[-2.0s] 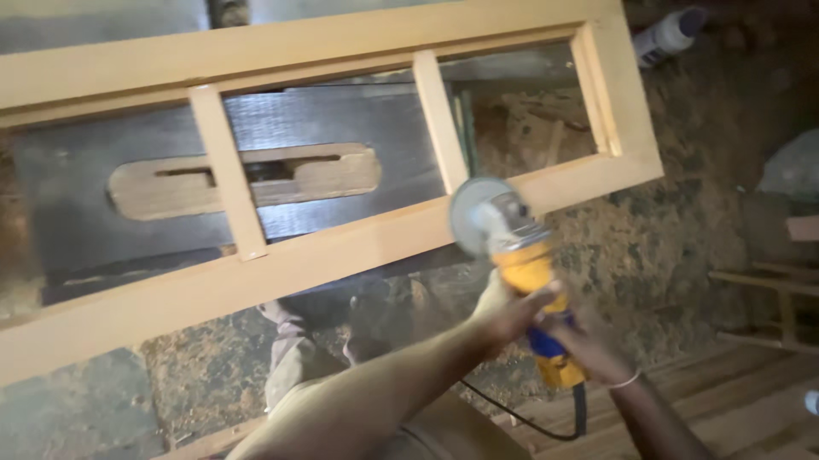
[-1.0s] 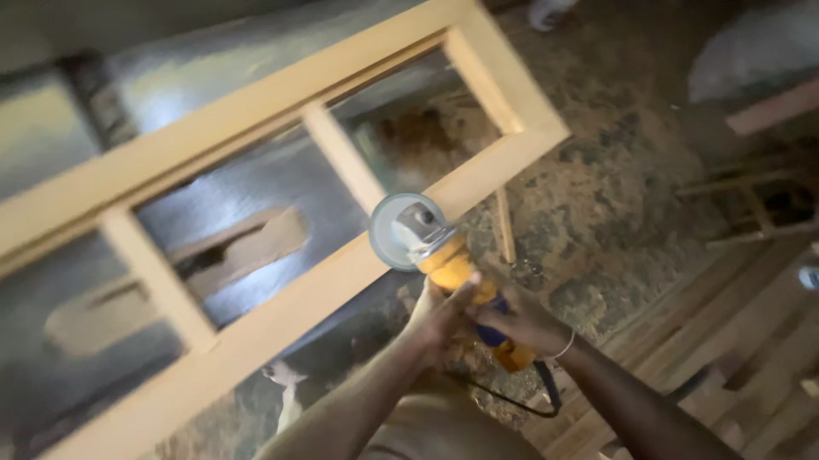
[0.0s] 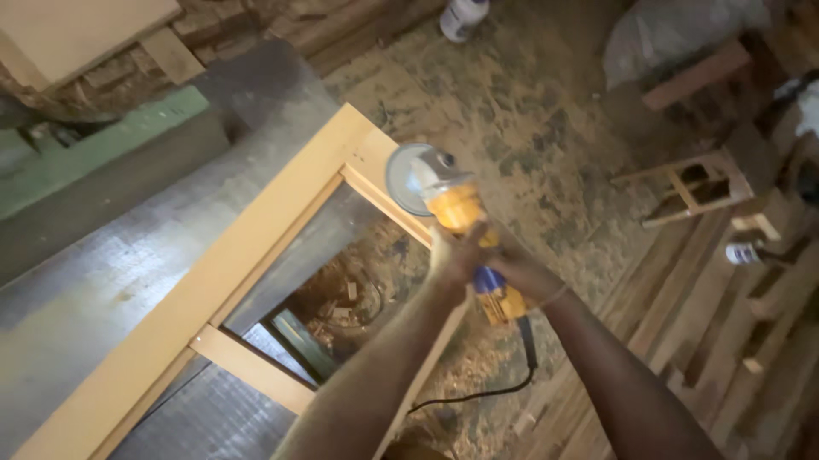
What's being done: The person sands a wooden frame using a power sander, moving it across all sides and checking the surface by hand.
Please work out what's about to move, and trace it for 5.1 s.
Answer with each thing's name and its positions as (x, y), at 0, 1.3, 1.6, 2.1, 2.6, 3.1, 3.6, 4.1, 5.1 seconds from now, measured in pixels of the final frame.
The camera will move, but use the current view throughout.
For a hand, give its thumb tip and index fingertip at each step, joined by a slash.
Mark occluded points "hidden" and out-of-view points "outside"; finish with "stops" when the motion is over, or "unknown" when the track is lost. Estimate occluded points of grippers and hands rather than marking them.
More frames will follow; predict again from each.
yellow and blue power sander: (461, 224) (470, 340) (497, 293) (491, 308) (408, 201) (292, 231) (112, 418) outside (349, 218)
left hand: (488, 226)/(469, 219) (507, 342)/(492, 321) (519, 298)/(504, 293) (517, 314)/(503, 305) (424, 189)/(413, 185) (295, 215)/(294, 210) (105, 416)/(124, 387) outside (357, 213)/(349, 209)
right hand: (478, 250)/(475, 229) (496, 382)/(491, 330) (517, 341)/(512, 300) (513, 353)/(507, 307) (427, 224)/(420, 201) (311, 256)/(306, 209) (151, 451)/(137, 375) outside (387, 246)/(376, 202)

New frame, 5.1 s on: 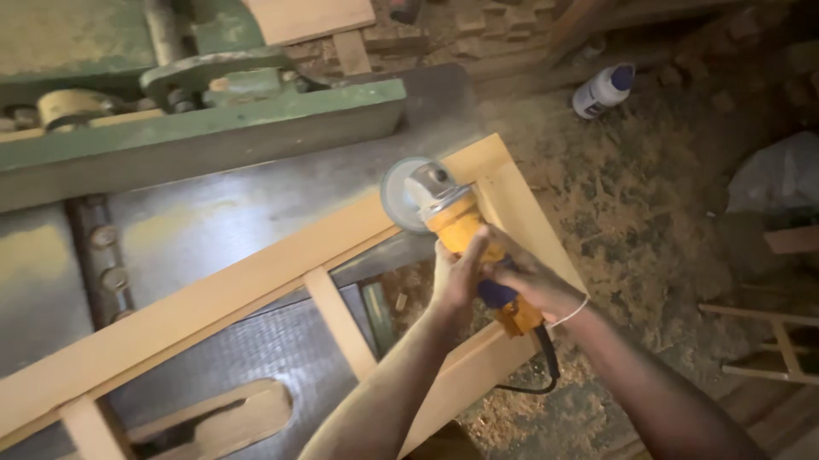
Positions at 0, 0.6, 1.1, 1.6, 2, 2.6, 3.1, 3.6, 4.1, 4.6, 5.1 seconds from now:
yellow and blue power sander: (463, 234) (559, 220) (541, 229) (375, 267) (232, 341) outside (354, 264) (545, 201) (574, 325) (541, 407) (572, 385)
left hand: (480, 232)/(467, 226) (591, 215)/(563, 213) (566, 228)/(539, 228) (389, 266)/(380, 264) (238, 343)/(248, 315) (1, 439)/(44, 395) (366, 258)/(378, 253) (574, 195)/(556, 198) (604, 330)/(583, 317) (576, 427)/(572, 415) (609, 396)/(593, 381)
right hand: (487, 269)/(485, 230) (579, 254)/(568, 251) (556, 263)/(546, 242) (394, 305)/(391, 264) (248, 389)/(251, 320) outside/(50, 392) (369, 301)/(367, 259) (560, 230)/(556, 208) (591, 370)/(585, 335) (562, 450)/(560, 402) (578, 436)/(581, 389)

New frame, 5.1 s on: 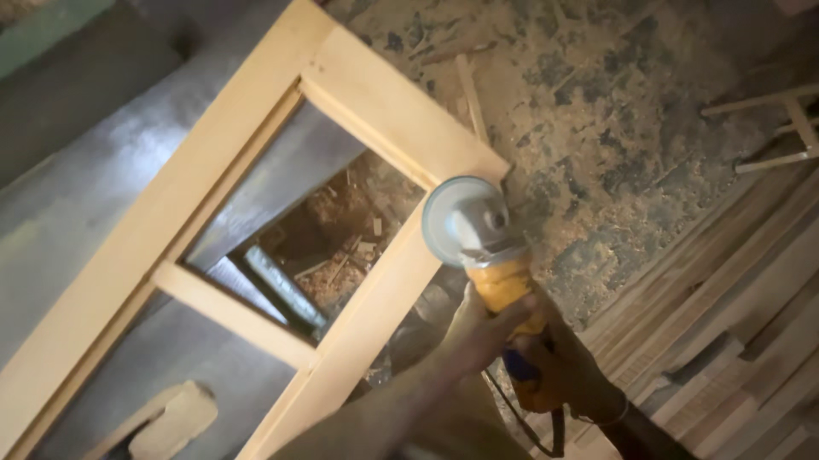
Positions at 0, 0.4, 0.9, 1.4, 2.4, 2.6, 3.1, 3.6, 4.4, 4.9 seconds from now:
yellow and blue power sander: (503, 290) (413, 373) outside outside outside outside outside outside outside outside
left hand: (529, 297)/(519, 283) (431, 384)/(419, 351) outside outside outside outside outside outside outside outside
right hand: (520, 338)/(524, 288) (444, 418)/(440, 348) outside outside outside outside (0, 344)/(20, 286) outside outside outside

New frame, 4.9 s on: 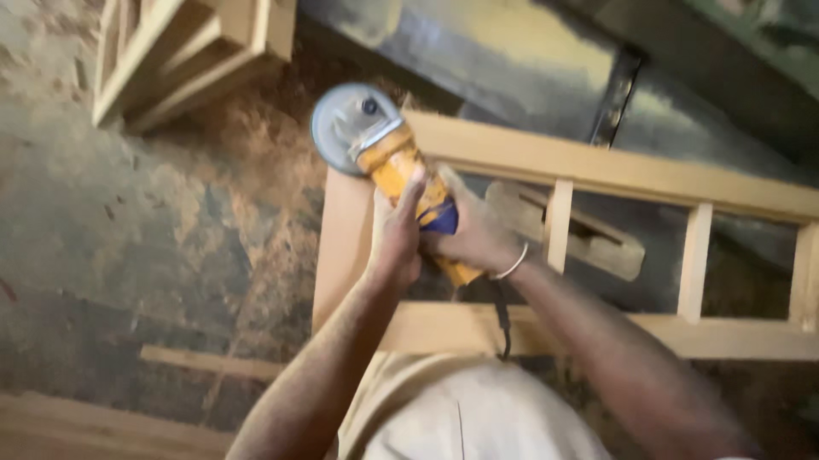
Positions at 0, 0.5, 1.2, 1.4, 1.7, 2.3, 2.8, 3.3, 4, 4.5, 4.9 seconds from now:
yellow and blue power sander: (401, 176) (517, 209) (632, 234) (667, 244) (654, 228) (499, 170) (420, 182) (603, 227) (738, 283) (754, 289) (627, 257)
left hand: (420, 175)/(415, 167) (547, 210)/(545, 208) (674, 233)/(660, 232) (622, 237)/(595, 207) (385, 173)/(326, 101) (428, 316)/(383, 242) (441, 180)/(446, 174) (630, 234)/(626, 233) (772, 289)/(738, 282) (799, 295)/(768, 290) (660, 263)/(630, 255)
right hand: (424, 243)/(448, 167) (521, 271)/(539, 208) (621, 281)/(639, 244) (648, 277)/(657, 252) (642, 263)/(653, 242) (494, 214)/(509, 159) (434, 240)/(455, 170) (597, 277)/(616, 225) (732, 317)/(742, 286) (737, 326)/(719, 319) (632, 296)/(643, 259)

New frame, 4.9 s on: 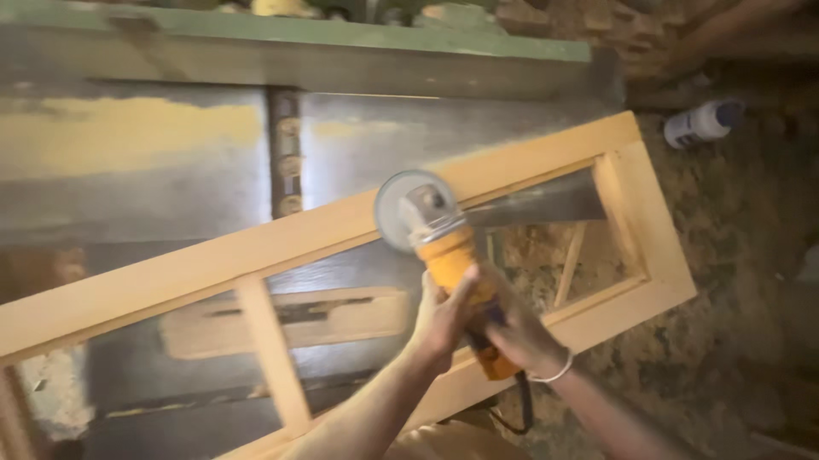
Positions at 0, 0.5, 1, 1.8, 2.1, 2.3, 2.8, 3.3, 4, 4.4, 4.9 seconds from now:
yellow and blue power sander: (453, 268) (218, 286) (55, 334) (527, 246) (636, 242) (653, 239) (453, 290) (303, 380) (265, 376) (352, 356) (346, 376)
left hand: (476, 269)/(463, 260) (208, 288)/(230, 269) (57, 328)/(95, 302) (557, 248)/(545, 240) (672, 240)/(658, 231) (686, 238)/(667, 232) (477, 296)/(462, 279) (333, 389)/(326, 354) (292, 383)/(290, 350) (374, 368)/(369, 342) (375, 383)/(360, 353)
right hand: (475, 311)/(474, 262) (252, 321)/(259, 254) (79, 378)/(109, 284) (545, 287)/(552, 237) (644, 279)/(642, 248) (664, 275)/(658, 256) (467, 347)/(476, 283) (329, 449)/(329, 347) (297, 444)/(295, 346) (376, 416)/(382, 343) (391, 429)/(369, 336)

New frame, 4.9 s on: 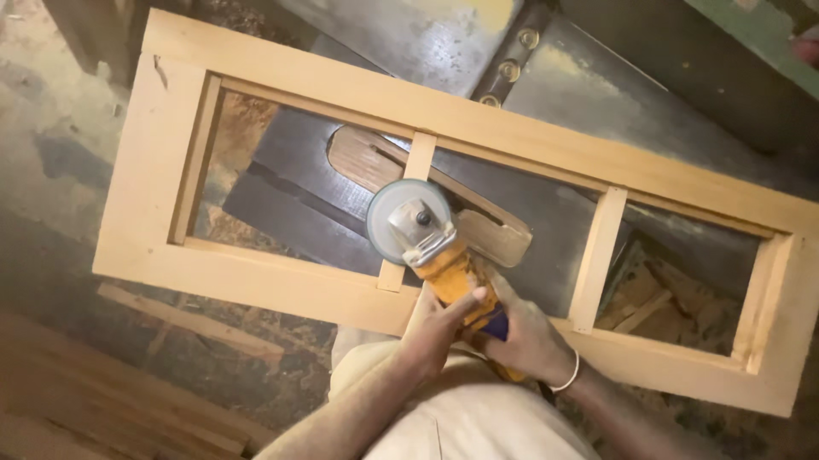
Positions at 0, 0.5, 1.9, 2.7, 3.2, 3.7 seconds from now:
yellow and blue power sander: (450, 276) (448, 304) (645, 289) (612, 363) (640, 302) (648, 333)
left hand: (480, 290)/(465, 267) (481, 318)/(468, 292) (691, 313)/(665, 287) (663, 392)/(647, 371) (682, 325)/(656, 306) (710, 376)/(673, 335)
right hand: (470, 336)/(485, 255) (477, 361)/(481, 279) (644, 345)/(674, 281) (631, 425)/(629, 392) (649, 364)/(670, 292) (639, 403)/(655, 347)

